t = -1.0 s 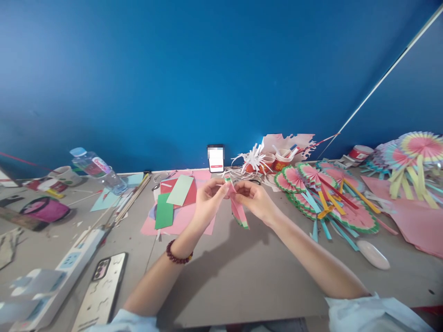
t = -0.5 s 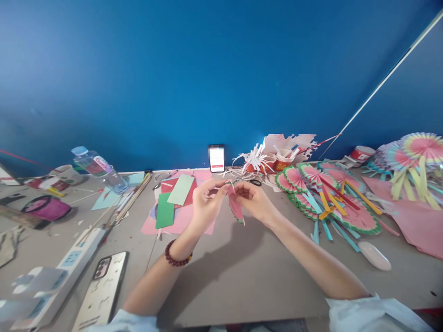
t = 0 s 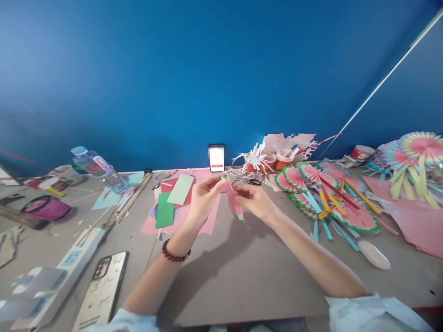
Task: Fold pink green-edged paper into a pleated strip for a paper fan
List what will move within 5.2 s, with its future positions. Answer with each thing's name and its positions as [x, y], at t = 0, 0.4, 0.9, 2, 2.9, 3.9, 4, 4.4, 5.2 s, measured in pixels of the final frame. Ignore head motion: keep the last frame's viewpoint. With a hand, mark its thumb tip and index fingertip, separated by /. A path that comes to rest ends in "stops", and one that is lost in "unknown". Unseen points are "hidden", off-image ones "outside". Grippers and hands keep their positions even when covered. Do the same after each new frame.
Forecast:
pink green-edged pleated paper strip: [233, 198] [232, 192] [234, 195] [231, 189] [232, 190] [230, 186] stops
left hand: [227, 181]/[227, 178] [231, 189]/[230, 187] [233, 189]/[233, 192] [230, 181]/[227, 184] [232, 186]/[229, 191] [232, 187]/[228, 193] stops

